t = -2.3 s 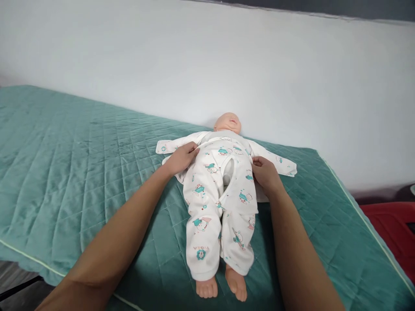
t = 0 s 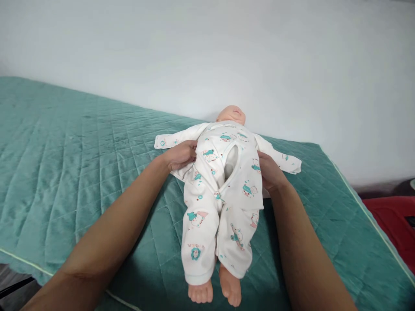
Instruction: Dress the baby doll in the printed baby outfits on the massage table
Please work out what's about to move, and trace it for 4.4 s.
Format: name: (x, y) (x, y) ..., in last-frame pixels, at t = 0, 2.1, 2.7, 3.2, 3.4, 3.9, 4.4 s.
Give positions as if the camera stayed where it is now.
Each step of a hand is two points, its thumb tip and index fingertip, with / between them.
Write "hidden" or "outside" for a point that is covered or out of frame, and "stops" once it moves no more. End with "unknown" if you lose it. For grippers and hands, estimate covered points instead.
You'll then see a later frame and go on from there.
baby doll: (227, 157) (223, 159) (219, 161) stops
white printed baby pants: (222, 194) (215, 197) (213, 196) (211, 194) (212, 192) (219, 185) (217, 185)
left hand: (200, 157)/(210, 152) (210, 141)/(212, 147) (204, 131)/(206, 130) (218, 131)/(210, 136) (217, 128)/(210, 134) (213, 123)/(210, 127) (210, 136)/(217, 130)
right hand: (244, 159)/(240, 156) (246, 159)/(240, 159) (252, 143)/(250, 143) (241, 141)/(243, 150) (240, 138)/(242, 148) (240, 126)/(242, 136) (244, 137)/(235, 131)

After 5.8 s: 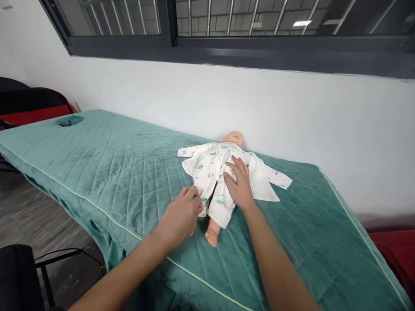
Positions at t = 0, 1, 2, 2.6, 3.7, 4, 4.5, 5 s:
left hand: (197, 207)/(199, 212) (186, 216)/(196, 215) (211, 227)/(216, 231) (195, 195)/(198, 195) (213, 186)/(218, 179) (213, 184)/(215, 179) (208, 183)/(208, 183) (191, 163)/(189, 159)
right hand: (225, 173)/(224, 164) (227, 172)/(225, 164) (236, 169)/(234, 161) (232, 170)/(231, 161) (235, 197)/(233, 191) (236, 194)/(233, 192) (238, 198)/(235, 196) (270, 187)/(270, 186)

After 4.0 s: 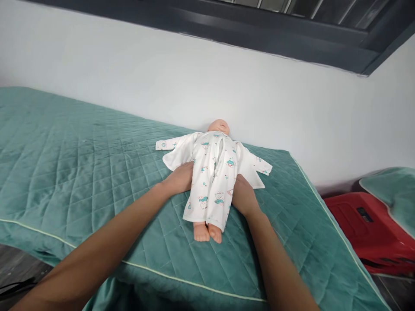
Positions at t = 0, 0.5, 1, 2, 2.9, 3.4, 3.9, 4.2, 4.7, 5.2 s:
white printed baby shirt: (215, 148) (215, 148) (214, 151) (217, 153) (217, 153) (216, 152) (214, 150) (215, 158) stops
left hand: (200, 178)/(203, 173) (195, 178)/(194, 177) (174, 157)/(171, 152) (181, 149)/(176, 155) (199, 137)/(203, 133) (213, 131)/(217, 130) (214, 132)/(218, 128) (215, 134)/(218, 131) (213, 133)/(215, 136) (215, 133)/(217, 137)
right hand: (225, 185)/(221, 184) (227, 189)/(224, 188) (256, 175)/(255, 174) (264, 162)/(251, 160) (252, 174)/(252, 155) (236, 154)/(228, 150) (224, 163)/(214, 160) (232, 142)/(231, 140) (219, 137)/(224, 142) (225, 135)/(224, 135)

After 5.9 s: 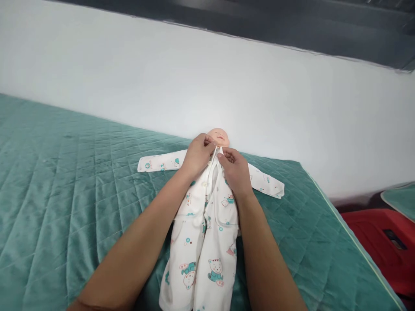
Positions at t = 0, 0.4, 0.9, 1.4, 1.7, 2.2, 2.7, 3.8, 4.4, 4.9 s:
left hand: (215, 143)/(214, 145) (218, 148)/(217, 149) (216, 152)/(217, 150) (218, 153)/(219, 149) (218, 153)/(220, 147) (217, 153)/(221, 147) (214, 152)/(224, 152) (208, 148)/(215, 146) (206, 162)/(209, 163) (208, 171)/(207, 172)
right hand: (219, 153)/(219, 150) (217, 154)/(218, 149) (213, 158)/(218, 151) (211, 161)/(216, 151) (211, 161)/(216, 148) (213, 161)/(214, 149) (225, 155)/(222, 153) (220, 157)/(213, 152) (225, 174)/(223, 171) (218, 174)/(220, 172)

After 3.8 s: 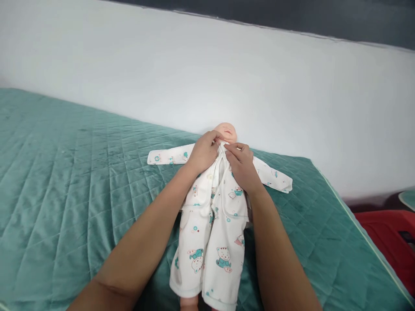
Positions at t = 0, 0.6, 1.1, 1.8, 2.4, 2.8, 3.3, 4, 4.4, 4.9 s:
left hand: (216, 142)/(224, 140) (215, 155)/(217, 157) (217, 164)/(216, 165) (229, 163)/(228, 166) (227, 166)/(218, 161) (223, 165)/(217, 157) (225, 165)/(218, 160) (224, 163)/(214, 156) (219, 167)/(217, 161) (215, 164)/(220, 163)
right hand: (228, 151)/(221, 145) (234, 167)/(232, 164) (226, 167)/(229, 166) (229, 166)/(227, 164) (218, 172)/(225, 163) (217, 173)/(224, 163) (217, 175)/(222, 163) (219, 173)/(226, 156) (219, 174)/(225, 157) (219, 173)/(226, 159)

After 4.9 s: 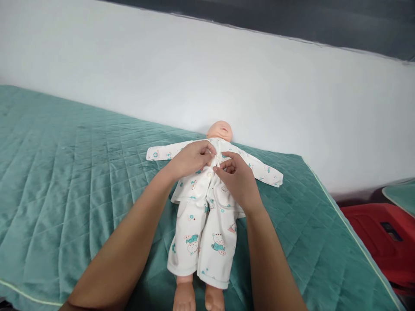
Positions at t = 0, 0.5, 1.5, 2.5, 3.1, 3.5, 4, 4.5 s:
left hand: (210, 158)/(215, 157) (214, 178)/(211, 176) (217, 174)/(217, 174) (215, 176)/(215, 177) (208, 178)/(214, 175) (206, 178)/(213, 169) (208, 180)/(209, 174) (212, 171)/(209, 176)
right hand: (215, 167)/(222, 154) (222, 180)/(228, 187) (218, 167)/(222, 180) (220, 164)/(219, 176) (219, 164)/(219, 175) (219, 164)/(219, 175) (210, 173)/(212, 176) (230, 163)/(230, 162)

